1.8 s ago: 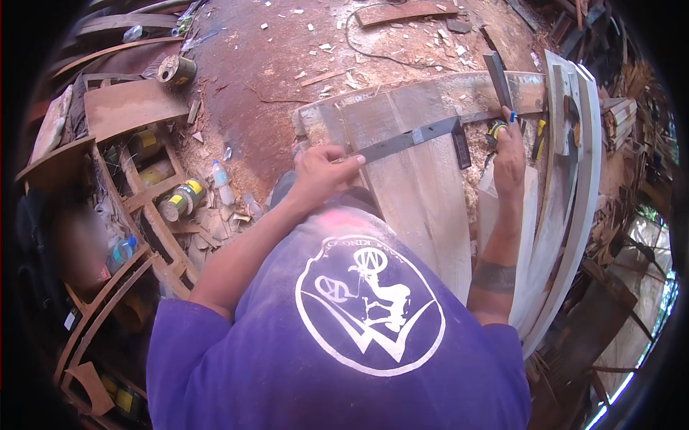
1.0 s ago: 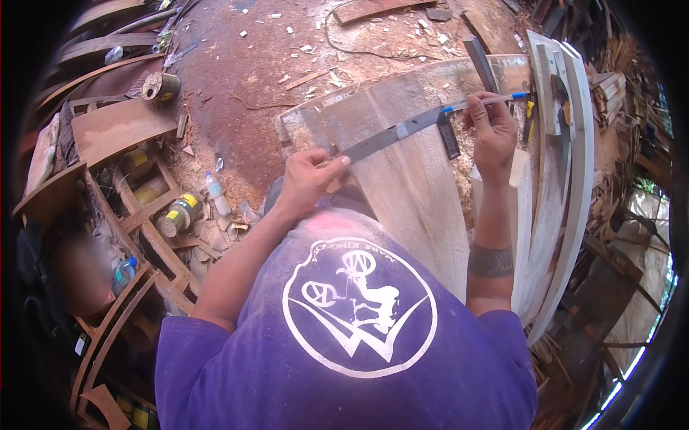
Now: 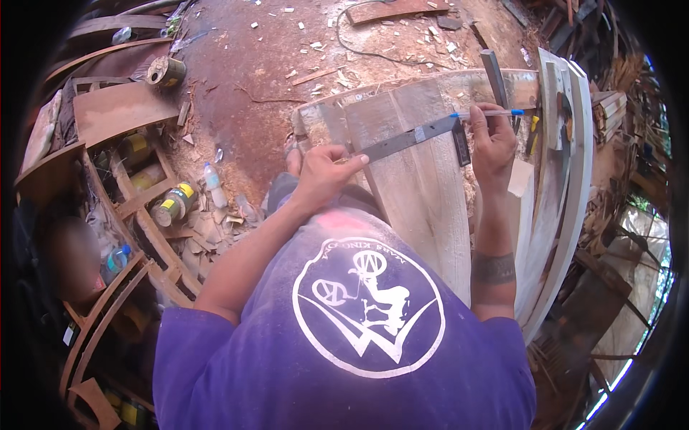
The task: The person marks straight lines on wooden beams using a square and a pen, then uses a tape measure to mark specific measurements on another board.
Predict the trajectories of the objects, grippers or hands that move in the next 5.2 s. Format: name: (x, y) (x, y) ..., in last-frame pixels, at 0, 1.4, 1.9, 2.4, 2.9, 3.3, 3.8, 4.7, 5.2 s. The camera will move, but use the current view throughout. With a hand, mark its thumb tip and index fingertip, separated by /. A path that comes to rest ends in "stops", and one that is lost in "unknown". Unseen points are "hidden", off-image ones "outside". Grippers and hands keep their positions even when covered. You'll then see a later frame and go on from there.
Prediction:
black metal try square: (415, 137) (431, 141) (430, 263) (414, 273) (453, 300) (460, 283) stops
blue-capped ballpoint pen: (487, 114) (531, 169) (471, 280) (436, 296) (442, 343) (387, 294) (437, 243) (396, 207) (352, 169)
left hand: (363, 160)/(349, 175) (376, 182)/(377, 180) (383, 252)/(363, 248) (367, 253)/(349, 255) (282, 138)/(280, 136) (266, 17)/(263, 23) (315, 28)/(322, 37) (503, 91)/(519, 114) (483, 120)/(480, 149)
right hand: (474, 106)/(472, 107) (513, 165)/(510, 158) (457, 270)/(466, 270) (417, 282)/(413, 287) (441, 331)/(436, 338) (385, 277)/(381, 275) (432, 230)/(421, 234) (375, 206)/(362, 204) (371, 152)/(356, 147)

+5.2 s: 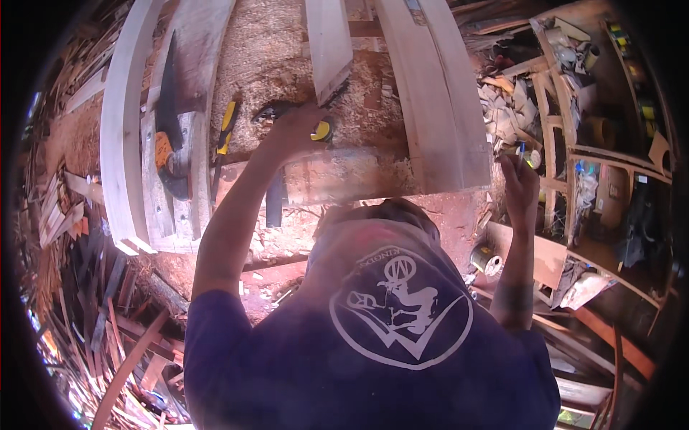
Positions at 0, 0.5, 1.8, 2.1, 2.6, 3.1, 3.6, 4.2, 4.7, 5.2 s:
blue-capped ballpoint pen: (521, 155) (429, 199) hidden hidden hidden hidden (502, 193) (489, 133) (507, 173) (510, 164)
yellow and black tape measure: (320, 131) (400, 225) (372, 213) (386, 209) (384, 209) (381, 208) (407, 238) (381, 173) (399, 184) (393, 179)
left hand: (319, 147)/(328, 114) (405, 228)/(397, 203) (367, 196)/(351, 190) (370, 187)/(354, 180) (353, 178)/(332, 164) (343, 175)/(325, 162) (373, 211)/(361, 205) (376, 162)/(359, 157) (382, 168)/(373, 164) (382, 164)/(370, 159)
right hand: (505, 158)/(501, 162) (418, 218)/(411, 220) (478, 178)/(479, 172) (489, 175)/(487, 168) (485, 177)/(485, 168) (483, 170)/(483, 167) (493, 197)/(492, 190) (483, 148)/(482, 146) (488, 169)/(483, 163) (487, 156)/(488, 161)

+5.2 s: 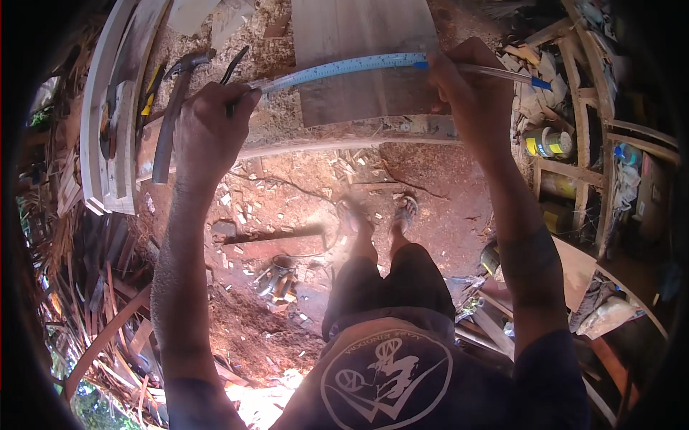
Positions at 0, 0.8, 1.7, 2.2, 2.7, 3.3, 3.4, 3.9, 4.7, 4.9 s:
blue-capped ballpoint pen: (484, 72) (478, 77) (470, 82) (468, 83) (466, 82) (489, 102) (488, 103) (486, 110) (475, 113) (475, 113)
yellow and black tape measure: (230, 105) (231, 99) (230, 98) (229, 98) (230, 98) (232, 115) (229, 120) stops
left hand: (252, 94)/(242, 91) (253, 93)/(242, 88) (252, 90)/(245, 85) (252, 89)/(246, 86) (252, 90)/(247, 87) (254, 108)/(244, 106) (253, 113)/(243, 111) (255, 118)/(243, 119) (256, 115)/(246, 114) (256, 115)/(245, 114)
right hand: (428, 56)/(437, 69) (424, 56)/(433, 72) (417, 63)/(429, 77) (418, 62)/(430, 78) (419, 69)/(434, 83) (434, 79)/(443, 94) (432, 83)/(443, 97) (431, 87)/(441, 102) (422, 91)/(435, 105) (422, 92)/(436, 106)

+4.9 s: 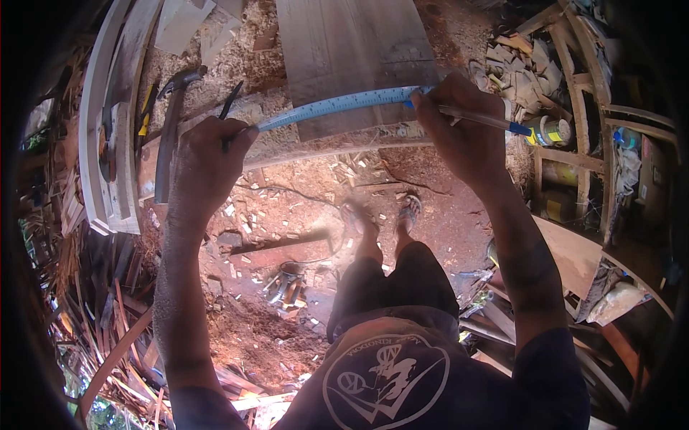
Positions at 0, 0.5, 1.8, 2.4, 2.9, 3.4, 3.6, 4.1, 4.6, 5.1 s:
blue-capped ballpoint pen: (470, 115) (467, 115) (583, 24) outside outside (229, 17) (258, 39) (305, 56) (316, 54) (324, 57)
yellow and black tape measure: (227, 141) (228, 140) (473, 240) (490, 140) (498, 113) (507, 111) (507, 109) (503, 99) stops
left hand: (251, 132)/(241, 130) (251, 131)/(240, 130) (440, 218)/(451, 217) (450, 126)/(465, 121) (458, 111)/(474, 102) (464, 112)/(479, 109) (462, 110)/(482, 109) (464, 110)/(488, 110) stops
right hand: (415, 97)/(430, 110) (414, 98)/(431, 110) (566, 23)/(561, 29) outside outside (240, 53)/(257, 62) (274, 77)/(274, 80) (333, 95)/(314, 95) (343, 101)/(333, 80) (346, 104)/(335, 83)

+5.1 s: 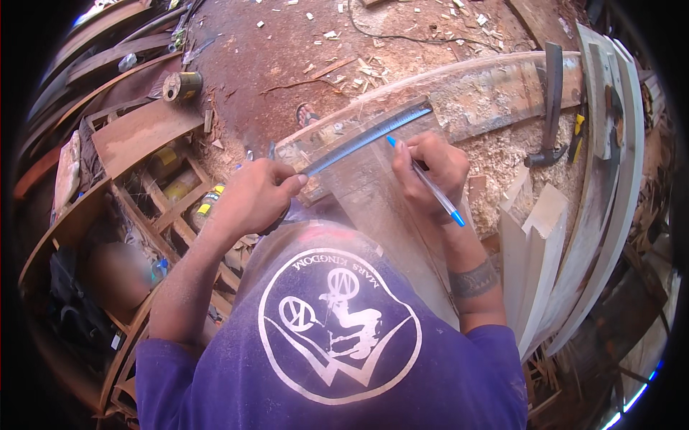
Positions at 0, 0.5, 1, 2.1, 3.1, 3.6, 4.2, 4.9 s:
blue-capped ballpoint pen: (426, 181) (425, 180) (426, 182) (433, 202) (519, 224) (498, 271) (469, 321) (433, 368)
yellow and black tape measure: (273, 209) (273, 208) (273, 209) (286, 224) (312, 231) (410, 250) (424, 270) (430, 274)
left hand: (300, 179)/(281, 191) (299, 178)/(283, 190) (300, 178)/(282, 190) (314, 197)/(299, 209) (340, 232)/(327, 230) (413, 288)/(459, 256) (410, 281)/(440, 268) (171, 90)/(178, 89)
right hand: (397, 142)/(412, 159) (397, 143)/(410, 158) (399, 144)/(409, 156) (410, 165)/(419, 175) (502, 204)/(495, 200) (489, 270)/(488, 273) (450, 319)/(459, 323) (426, 365)/(421, 367)

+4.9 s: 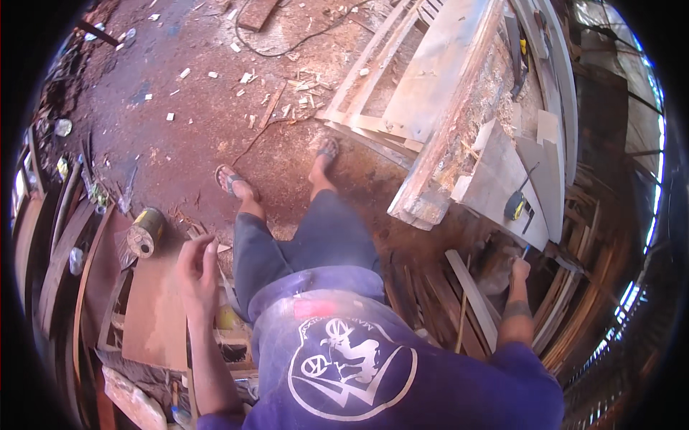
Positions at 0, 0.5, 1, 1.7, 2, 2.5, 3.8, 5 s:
blue-capped ballpoint pen: (524, 254) (514, 260) (521, 244) (518, 184) (516, 185) (504, 89) (508, 108) (520, 118)
yellow and black tape measure: (516, 205) (516, 205) (516, 205) (506, 206) (481, 220) (423, 255) (435, 238) (449, 245)
left hand: (215, 247)/(217, 240) (226, 232)/(228, 229) (269, 224)/(268, 215) (512, 220)/(539, 184) (511, 242)/(513, 187) (446, 264)/(419, 236) (453, 219)/(445, 230) (461, 220)/(455, 231)
right hand: (519, 255)/(517, 259) (503, 263)/(499, 266) (510, 238)/(503, 241) (506, 217)/(514, 185) (516, 213)/(494, 197) (496, 113)/(492, 110) (491, 128)/(489, 120) (500, 134)/(499, 125)

